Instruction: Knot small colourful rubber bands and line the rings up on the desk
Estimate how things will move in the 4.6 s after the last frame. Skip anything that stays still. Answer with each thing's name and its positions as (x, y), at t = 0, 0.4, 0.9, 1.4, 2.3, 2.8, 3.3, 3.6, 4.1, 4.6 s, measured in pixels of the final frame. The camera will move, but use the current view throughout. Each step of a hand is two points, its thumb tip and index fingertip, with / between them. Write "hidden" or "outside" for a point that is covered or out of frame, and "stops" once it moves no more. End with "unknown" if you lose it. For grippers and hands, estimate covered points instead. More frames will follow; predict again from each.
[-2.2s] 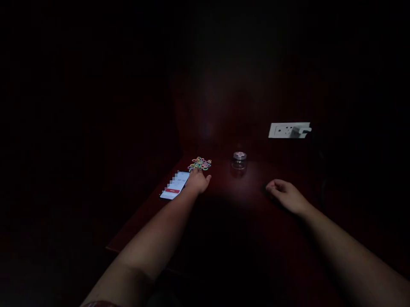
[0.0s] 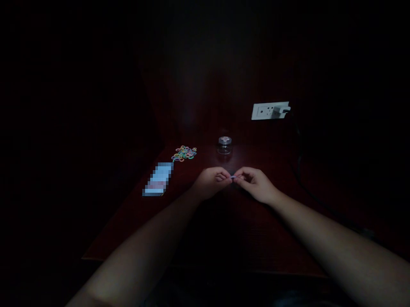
left hand: (233, 181)/(231, 180) (233, 179)/(230, 178) (235, 182)/(230, 180) (235, 181)/(231, 179) (235, 180)/(230, 178) (231, 172)/(231, 175) (235, 179)/(231, 174) (235, 182)/(232, 174) (234, 177)/(232, 175) (233, 177)/(231, 177)

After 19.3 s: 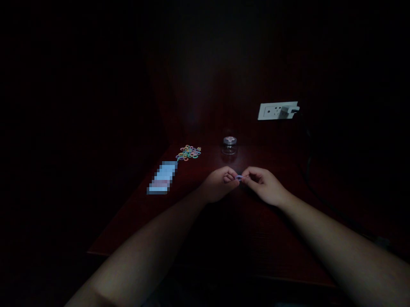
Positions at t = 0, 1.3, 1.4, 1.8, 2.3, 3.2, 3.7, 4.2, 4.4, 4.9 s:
left hand: (240, 183)/(238, 180) (239, 179)/(240, 181) (238, 179)/(239, 181) (238, 178)/(239, 180) (238, 179)/(238, 179) (239, 180)/(236, 178) (238, 175)/(237, 178) (240, 178)/(239, 178) stops

